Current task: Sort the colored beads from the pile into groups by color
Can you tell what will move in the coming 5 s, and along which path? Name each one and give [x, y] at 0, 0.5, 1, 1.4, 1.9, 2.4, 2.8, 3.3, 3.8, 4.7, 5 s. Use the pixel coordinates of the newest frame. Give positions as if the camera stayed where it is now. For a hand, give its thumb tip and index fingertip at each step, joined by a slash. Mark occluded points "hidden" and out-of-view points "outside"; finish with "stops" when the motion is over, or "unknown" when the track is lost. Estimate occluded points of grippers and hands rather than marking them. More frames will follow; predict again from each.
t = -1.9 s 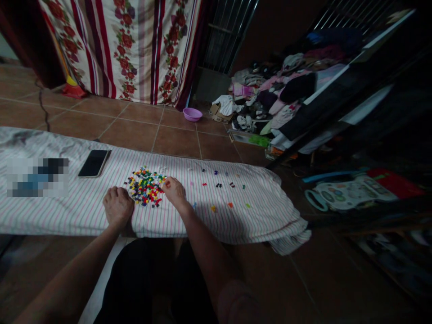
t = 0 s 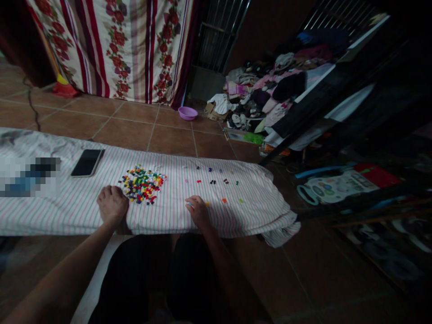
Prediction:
brown bead: hidden hidden hidden hidden hidden hidden hidden hidden hidden [184, 183] [213, 183]
right hand: [188, 205]/[184, 202] [189, 203]/[184, 202] [179, 194]/[175, 193] [158, 187]/[154, 187] [155, 185]/[151, 186] [156, 187]/[151, 187] [156, 188]/[152, 188] [159, 186]/[155, 186] [156, 187]/[154, 188] [183, 185]/[184, 186] [213, 184]/[213, 183]

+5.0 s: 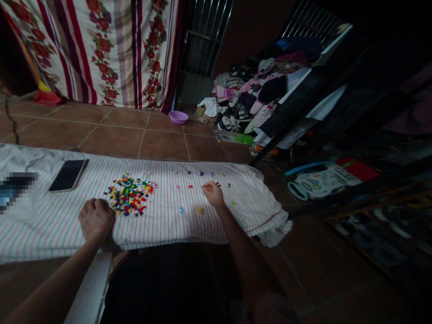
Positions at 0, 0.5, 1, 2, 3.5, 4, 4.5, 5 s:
brown bead: [203, 187] [220, 183] stops
tan bead: hidden hidden hidden hidden hidden hidden [137, 194] [191, 181]
right hand: [205, 188]/[204, 187] [223, 186]/[218, 184] [220, 187]/[216, 184] [217, 185]/[214, 183] [128, 199]/[127, 201] [127, 198]/[127, 200] [139, 200]/[139, 197] [193, 185]/[190, 184]

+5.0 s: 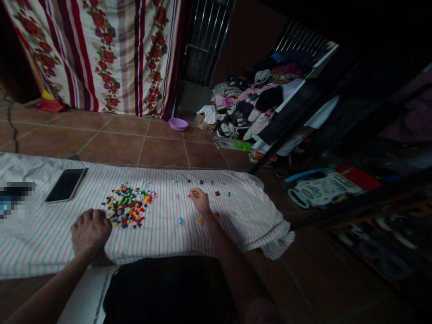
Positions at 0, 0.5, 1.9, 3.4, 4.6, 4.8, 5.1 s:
tan bead: [191, 192] [215, 185] hidden [221, 182] stops
white bead: hidden hidden hidden [149, 208] [156, 195] [163, 189] [176, 181]
right hand: [192, 195]/[190, 193] [217, 189]/[213, 186] unknown

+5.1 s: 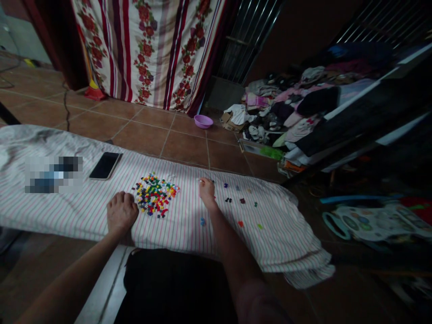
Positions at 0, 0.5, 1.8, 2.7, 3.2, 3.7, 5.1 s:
pink bead: hidden hidden hidden hidden [151, 199] [173, 200] [199, 195]
right hand: [203, 183]/[198, 180] [203, 182]/[199, 178] [144, 197]/[141, 197] [142, 197]/[140, 196] [152, 202]/[149, 200] [176, 207]/[172, 202] [199, 198]/[197, 192]

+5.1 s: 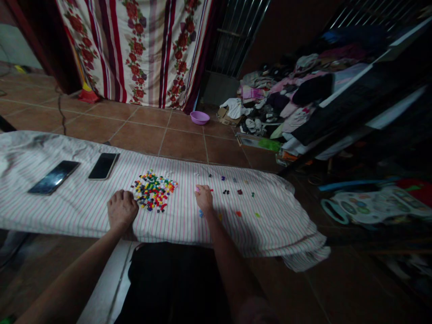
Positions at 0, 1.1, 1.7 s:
right hand: [198, 192]/[195, 186] [168, 206]/[163, 202] [174, 208]/[170, 205]

